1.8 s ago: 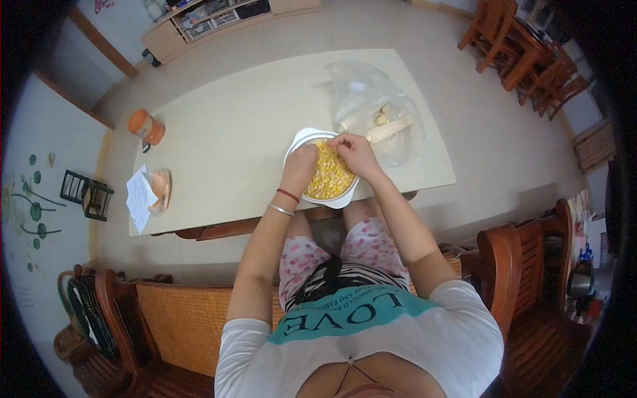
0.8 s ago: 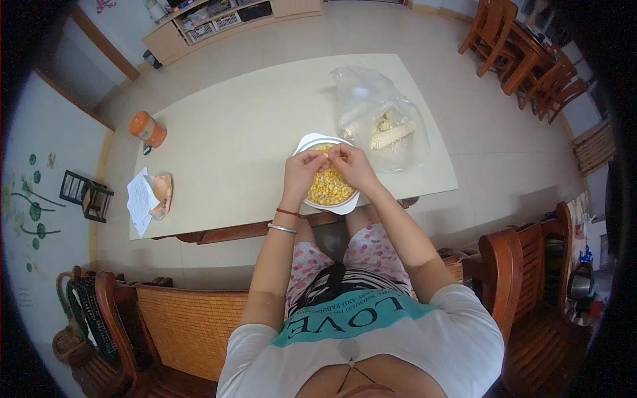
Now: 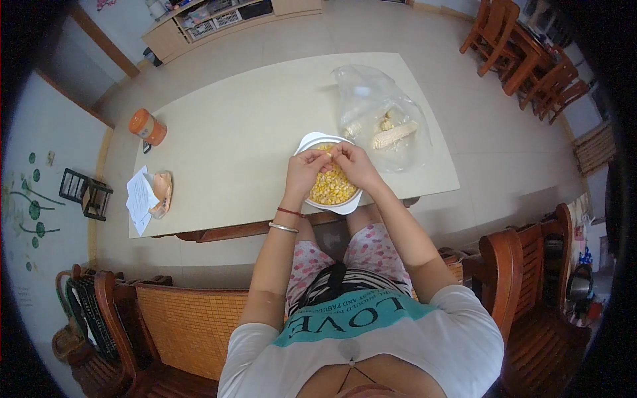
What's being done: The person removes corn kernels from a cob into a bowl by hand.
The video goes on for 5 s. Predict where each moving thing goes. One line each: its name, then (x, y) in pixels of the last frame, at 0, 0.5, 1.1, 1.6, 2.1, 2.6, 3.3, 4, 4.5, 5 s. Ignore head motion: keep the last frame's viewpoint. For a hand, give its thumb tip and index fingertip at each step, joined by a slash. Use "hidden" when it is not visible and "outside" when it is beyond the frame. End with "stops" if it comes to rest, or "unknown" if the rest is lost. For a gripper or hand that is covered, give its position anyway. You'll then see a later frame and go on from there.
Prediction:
left hand: (328, 156)/(329, 155) (317, 152)/(316, 147) (329, 160)/(327, 159) (317, 148)/(321, 142) (318, 146)/(322, 146) (322, 147)/(323, 150) (322, 151)/(325, 152) (316, 146)/(317, 147) (307, 147)/(308, 145) (302, 147)/(305, 145)
right hand: (333, 155)/(333, 157) (348, 148)/(347, 149) (396, 133)/(396, 125) (328, 151)/(327, 151) (329, 151)/(328, 151) (327, 152)/(326, 156) (327, 155)/(328, 157) (343, 148)/(342, 149) (388, 133)/(389, 130) (324, 175)/(321, 173)

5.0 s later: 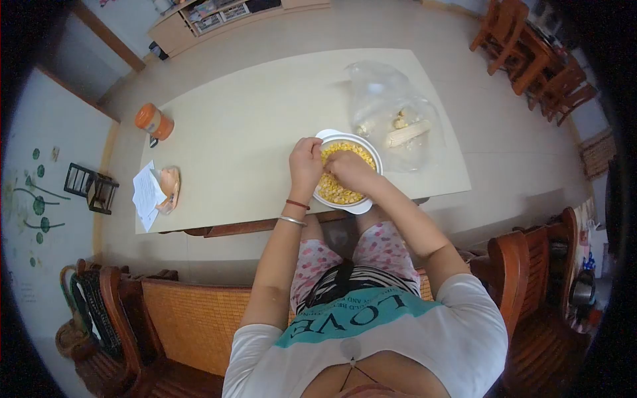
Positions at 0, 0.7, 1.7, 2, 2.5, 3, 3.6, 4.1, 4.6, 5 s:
left hand: (316, 145)/(318, 143) (318, 145)/(318, 143) (337, 157)/(335, 151) (338, 157)/(336, 152) (334, 154)/(332, 150) (321, 152)/(324, 148) (319, 149)/(323, 147) (323, 150)/(327, 146) (339, 157)/(339, 154) (338, 158)/(340, 154)
right hand: (337, 173)/(333, 171) (331, 178)/(334, 178) (344, 155)/(342, 157) (344, 157)/(342, 158) (351, 151)/(350, 153) (415, 126)/(418, 128) (332, 187)/(334, 187) (336, 167)/(337, 165) (345, 157)/(342, 161) (345, 158)/(342, 161)

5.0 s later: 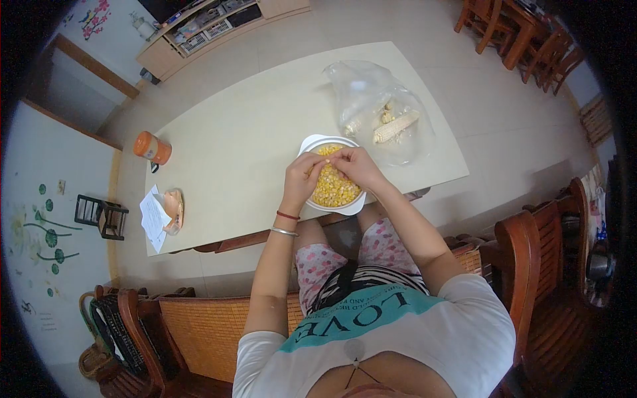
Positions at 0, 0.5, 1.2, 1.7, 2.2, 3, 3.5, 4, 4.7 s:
left hand: (323, 163)/(324, 159) (326, 165)/(324, 161) (326, 165)/(323, 162) (319, 163)/(316, 160) (306, 161)/(309, 155) (317, 163)/(318, 159) (326, 166)/(323, 163) (326, 167)/(323, 164) (327, 171)/(325, 170)
right hand: (332, 161)/(330, 165) (332, 161)/(331, 165) (333, 162)/(330, 163) (351, 146)/(348, 149) (345, 167)/(343, 165) (333, 162)/(331, 158) (332, 167)/(330, 164) stops

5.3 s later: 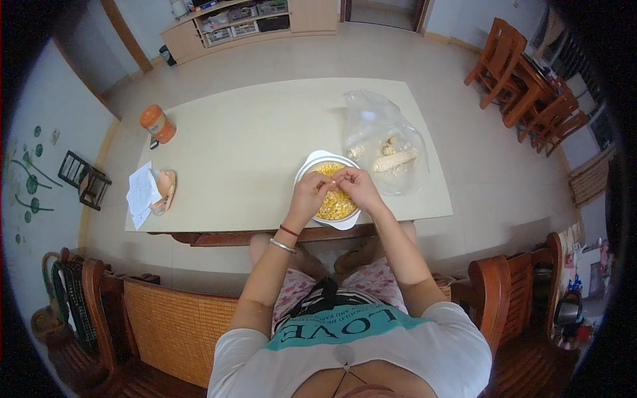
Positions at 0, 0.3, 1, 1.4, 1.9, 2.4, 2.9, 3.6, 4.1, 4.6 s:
left hand: (332, 184)/(329, 182) (333, 183)/(330, 180) (331, 184)/(329, 182) (329, 183)/(330, 181) (332, 184)/(330, 181) (332, 186)/(332, 183) (328, 184)/(327, 181) (308, 161)/(314, 157) (314, 153)/(318, 151) (313, 153)/(317, 151)
right hand: (338, 182)/(334, 180) (337, 182)/(334, 181) (336, 183)/(333, 181) (337, 181)/(334, 179) (338, 182)/(335, 179) (336, 183)/(335, 179) (359, 176)/(357, 169) (329, 194)/(324, 184) (321, 194)/(312, 187) (321, 186)/(319, 185)

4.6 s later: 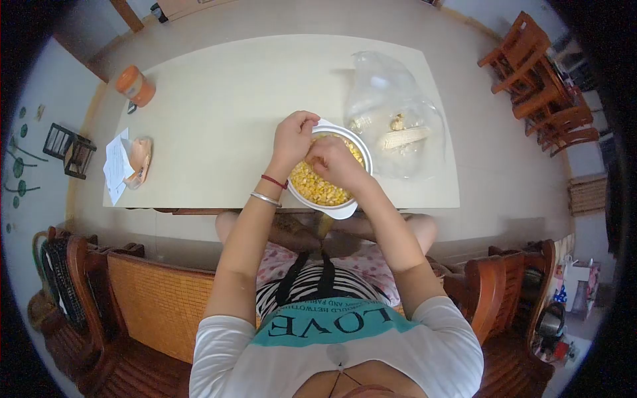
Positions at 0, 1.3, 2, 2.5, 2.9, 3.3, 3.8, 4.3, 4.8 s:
left hand: (310, 122)/(314, 120) (323, 143)/(325, 139) (321, 142)/(321, 142) (328, 145)/(328, 146) (328, 143)/(328, 145) (329, 143)/(330, 146) (329, 143)/(330, 145) (326, 142)/(325, 142) (309, 147)/(312, 145)
right hand: (316, 163)/(314, 162) (331, 150)/(333, 142) (331, 149)/(330, 147) (334, 149)/(332, 149) (336, 147)/(333, 148) (335, 148)/(334, 150) (336, 149)/(332, 148) (340, 149)/(338, 148) (416, 139)/(417, 134)

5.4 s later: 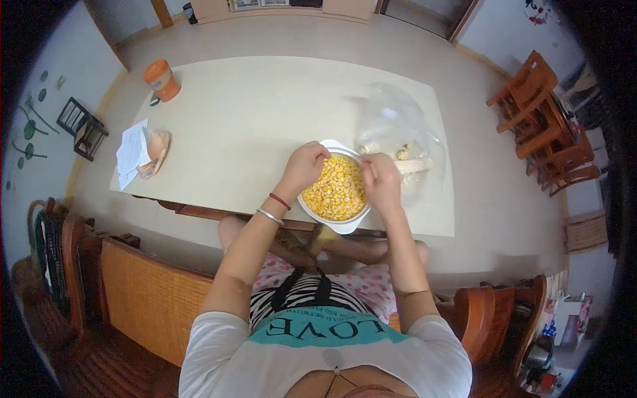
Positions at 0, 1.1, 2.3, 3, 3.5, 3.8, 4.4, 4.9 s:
left hand: (322, 158)/(326, 157) (330, 190)/(330, 188) (342, 203)/(345, 198) (337, 199)/(338, 196) (340, 195)/(342, 190) (333, 174)/(331, 168) stops
right hand: (368, 165)/(367, 159) (375, 174)/(374, 169) (366, 175)/(363, 172) (365, 177)/(362, 173) (364, 175)/(362, 171) (340, 172)/(337, 172) (337, 173)/(336, 177) (356, 169)/(353, 167)

